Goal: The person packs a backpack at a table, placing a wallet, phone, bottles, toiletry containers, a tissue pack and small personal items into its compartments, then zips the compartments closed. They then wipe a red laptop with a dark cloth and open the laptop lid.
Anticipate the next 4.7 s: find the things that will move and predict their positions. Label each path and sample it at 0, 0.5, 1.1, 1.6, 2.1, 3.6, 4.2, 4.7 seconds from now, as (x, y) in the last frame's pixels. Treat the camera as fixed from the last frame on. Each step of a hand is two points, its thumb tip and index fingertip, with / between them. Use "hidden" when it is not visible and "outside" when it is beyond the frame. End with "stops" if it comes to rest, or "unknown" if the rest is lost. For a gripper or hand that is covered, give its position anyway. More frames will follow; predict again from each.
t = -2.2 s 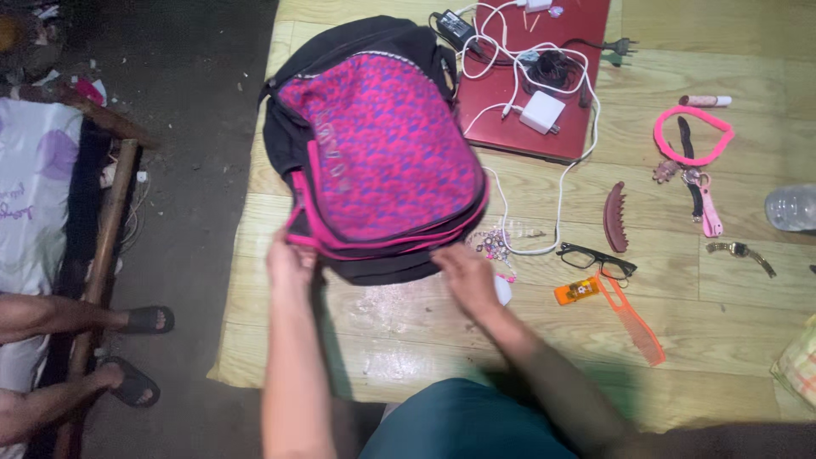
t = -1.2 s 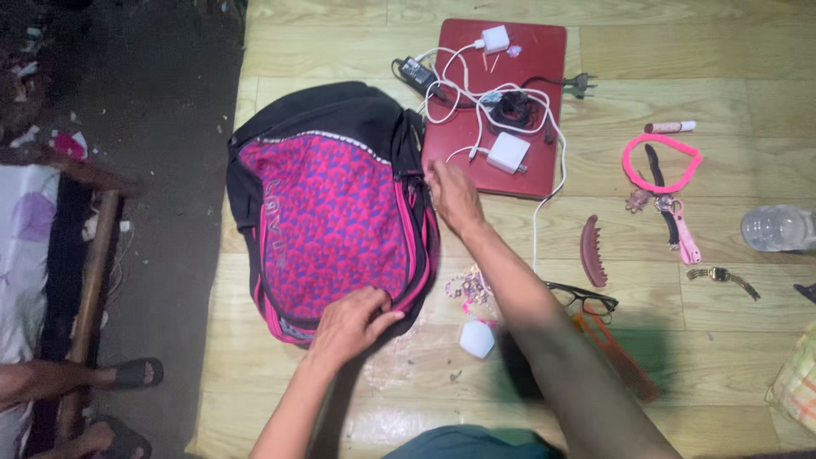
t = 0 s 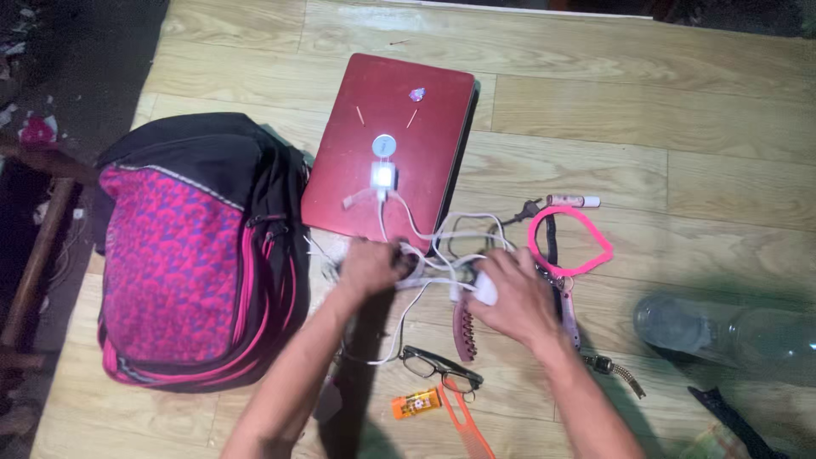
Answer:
red laptop: (389, 150) (389, 150) (395, 157) (435, 163) (422, 327) (449, 424) (387, 443) (352, 453)
dark cloth: (732, 421) (732, 421) (732, 421) (732, 421) (732, 421) (480, 366) (391, 388) (410, 339)
small white charger with cable: (383, 176) (401, 268) (404, 270) hidden hidden hidden hidden hidden
large white charger with cable: (485, 288) (555, 332) (547, 328) stops
black power adapter with cord: (363, 265) (436, 357) (432, 343) (432, 343) hidden hidden hidden hidden
left hand: (409, 264)/(402, 247) (437, 293)/(436, 287) (350, 173)/(315, 174) (350, 189)/(376, 191) (353, 369)/(363, 329) outside/(390, 438) outside/(330, 448) outside/(293, 439)
right hand: (474, 302)/(479, 268) (512, 299)/(520, 279) (426, 172)/(438, 163) (504, 183)/(500, 159) (657, 383)/(662, 375) outside/(488, 444) (322, 398)/(342, 372) (370, 307)/(407, 274)

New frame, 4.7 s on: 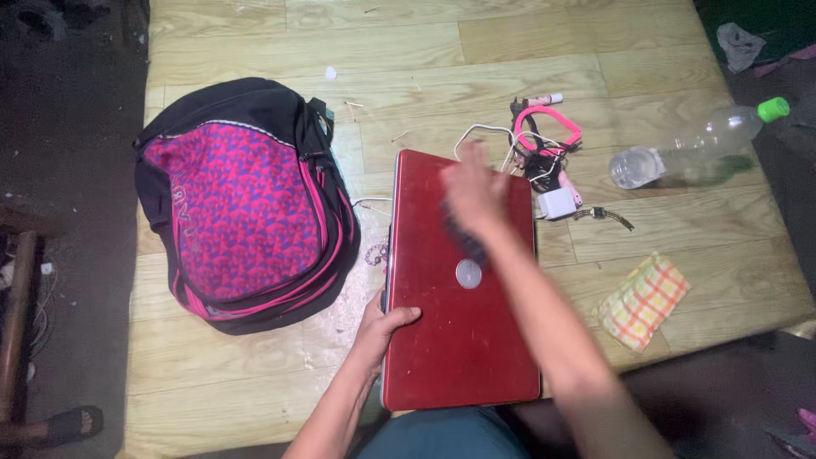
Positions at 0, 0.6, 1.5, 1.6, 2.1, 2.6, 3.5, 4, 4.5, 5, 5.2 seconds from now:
red laptop: (463, 280) (449, 267) (440, 257) (443, 258) (445, 243) (451, 237) (445, 225) (445, 225) (450, 230) (457, 237) (462, 234)
dark cloth: (463, 229) (520, 266) (489, 154) (496, 144) (483, 225) (473, 223) (498, 270) (511, 285) (475, 160) (468, 162) (406, 233)
white earbud case: hidden hidden (498, 168) (502, 162) (516, 159) stops
pink headband: (547, 130) (547, 130) (572, 91) (576, 82) stops
keychain with pink strap: (567, 186) (567, 186) (605, 153) (604, 149) (598, 143) stops
left hand: (412, 315)/(413, 285) (403, 299)/(400, 274) (395, 288)/(394, 272) (399, 288)/(398, 272) (401, 261)/(396, 258) (419, 258)/(387, 271) (463, 235)/(469, 242) (472, 247)/(474, 251) (426, 249)/(388, 222) (428, 250)/(382, 219) (417, 247)/(375, 218)
right hand: (447, 173)/(466, 146) (533, 238)/(523, 218) (488, 177)/(502, 147) (492, 169)/(506, 137) (502, 186)/(496, 160) (498, 197)/(498, 166) (529, 230)/(524, 232) (545, 234)/(543, 248) (467, 171)/(463, 151) (458, 168)/(458, 143) (417, 248)/(402, 226)

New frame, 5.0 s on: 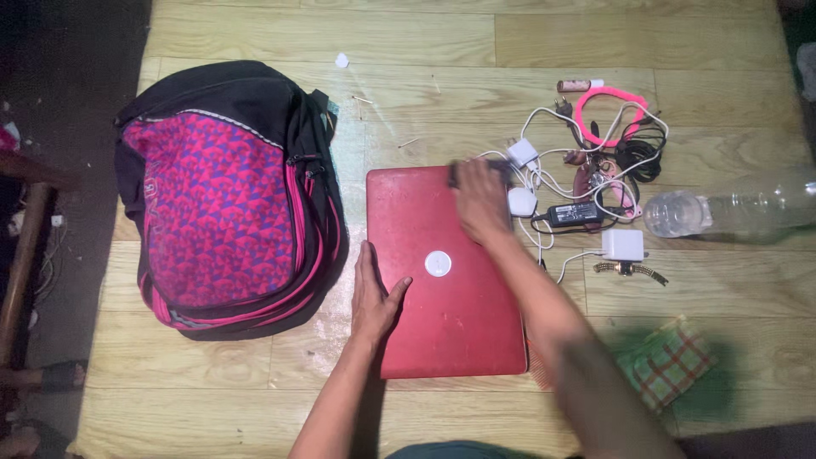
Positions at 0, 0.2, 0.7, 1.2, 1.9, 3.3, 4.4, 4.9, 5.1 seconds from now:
dark cloth: (477, 172) (398, 245) (408, 185) (384, 255) (462, 325) (495, 172) (484, 187) (491, 237) (486, 192)
left hand: (409, 280)/(362, 241) (398, 276)/(356, 239) (384, 285)/(382, 281) (335, 271)/(379, 276) (367, 279)/(386, 281) (373, 266)/(362, 269) (376, 262)/(356, 263) (359, 258)/(360, 265) (355, 263)/(354, 271)
right hand: (456, 190)/(460, 161) (399, 274)/(386, 248) (386, 217)/(379, 188) (387, 291)/(360, 264) (438, 353)/(437, 317) (463, 180)/(478, 159) (448, 201)/(453, 167) (464, 279)/(455, 244) (440, 223)/(448, 185)

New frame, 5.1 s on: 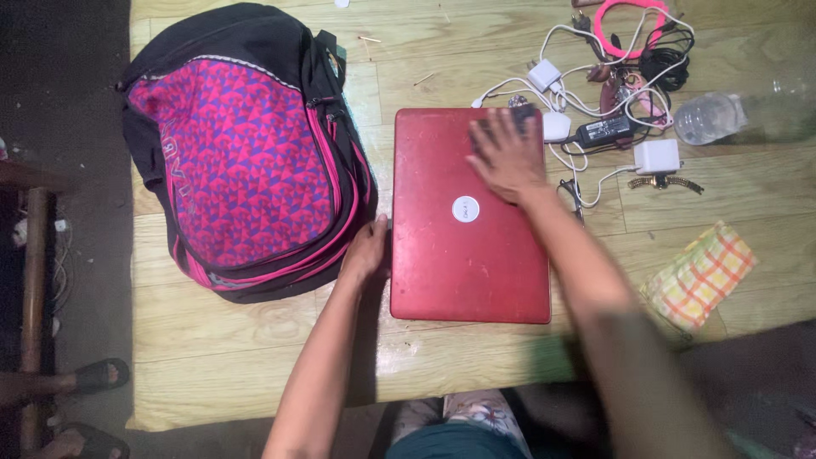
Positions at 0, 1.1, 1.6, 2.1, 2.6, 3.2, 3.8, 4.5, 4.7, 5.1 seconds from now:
red laptop: (471, 213) (461, 222) (458, 225) (465, 222) (464, 224) (467, 229) (459, 247) (434, 218) (435, 212) (436, 219)
dark cloth: (510, 124) (526, 217) (523, 255) (417, 138) (499, 129) (533, 220) (529, 271) (511, 305) (517, 272) (502, 157)
left hand: (383, 214)/(380, 226) (414, 258)/(375, 224) (411, 252)/(372, 225) (405, 250)/(376, 225) (394, 251)/(377, 226) (431, 255)/(388, 233) (517, 344)/(535, 302) (506, 320)/(508, 261) (499, 327)/(507, 262) (496, 341)/(508, 280)
right hand: (465, 162)/(469, 123) (488, 242)/(496, 203) (498, 277)/(514, 237) (392, 181)/(384, 149) (459, 158)/(462, 121) (520, 224)/(542, 204) (528, 245)/(521, 249) (519, 260)/(502, 244) (526, 222)/(501, 215) (512, 105)/(498, 130)

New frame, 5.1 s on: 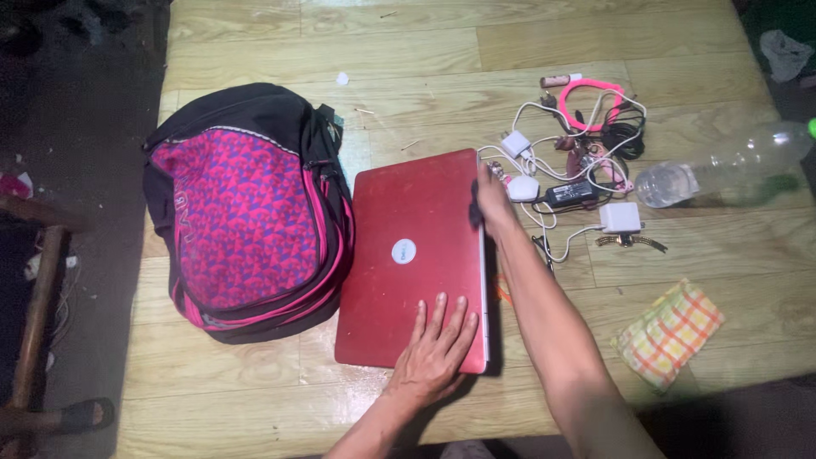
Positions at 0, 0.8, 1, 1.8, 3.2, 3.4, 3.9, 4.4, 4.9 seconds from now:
red laptop: (412, 259) (433, 251) (435, 251) (455, 320) (435, 287) (457, 275) (470, 275) (468, 278) (485, 273)
dark cloth: (476, 207) (484, 245) (485, 246) (486, 273) (559, 192) (548, 222) (516, 307) (488, 307) hidden
black eyeglasses: (543, 252) (543, 252) (543, 252) (543, 252) (517, 204) (538, 209) hidden hidden hidden
orange comb: (502, 288) hidden hidden hidden (529, 210) (580, 228) stops
left hand: (461, 376)/(471, 314) (429, 286)/(392, 269) (377, 253)/(353, 264) (434, 373)/(444, 377) (412, 334)/(411, 328) (449, 331)/(450, 334) (403, 348)/(370, 318) (414, 347)/(334, 310) (410, 345)/(376, 301)
right hand: (483, 162)/(472, 183) (480, 202)/(490, 223) (485, 206)/(491, 227) (449, 234)/(454, 231) (533, 221)/(541, 185) (491, 268)/(493, 240) (464, 348)/(452, 293) (457, 338)/(448, 307) (480, 282)/(478, 265)

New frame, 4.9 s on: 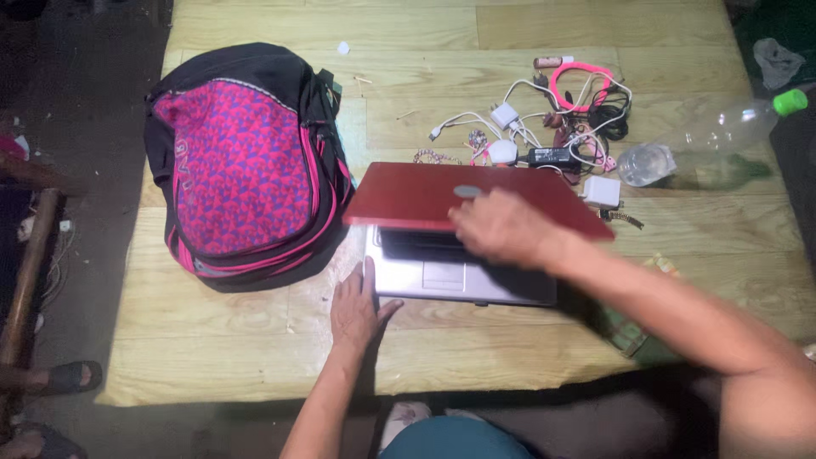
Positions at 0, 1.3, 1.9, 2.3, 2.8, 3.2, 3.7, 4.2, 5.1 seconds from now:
red laptop: (469, 229) (469, 182) (470, 167) (473, 168) (467, 167) (470, 167) (461, 162) stops
dark cloth: hidden (523, 67) (545, 76) (542, 116) (566, 103) (405, 161) (464, 167) (485, 250) (482, 191)
left hand: (397, 303)/(366, 259) (356, 66)/(365, 72) (350, 64)/(387, 65) (348, 64)/(382, 64) (349, 61)/(380, 62) (367, 121)/(361, 120) (360, 177)/(356, 172) (379, 204)/(362, 191) (352, 223)/(349, 210)
right hand: (462, 231)/(460, 215) (483, 63)/(503, 36) (487, 90)/(523, 58) (494, 124)/(529, 92) (526, 107)/(557, 75) (401, 193)/(391, 185) (424, 200)/(436, 164) (463, 298)/(462, 264) (463, 223)/(462, 194)

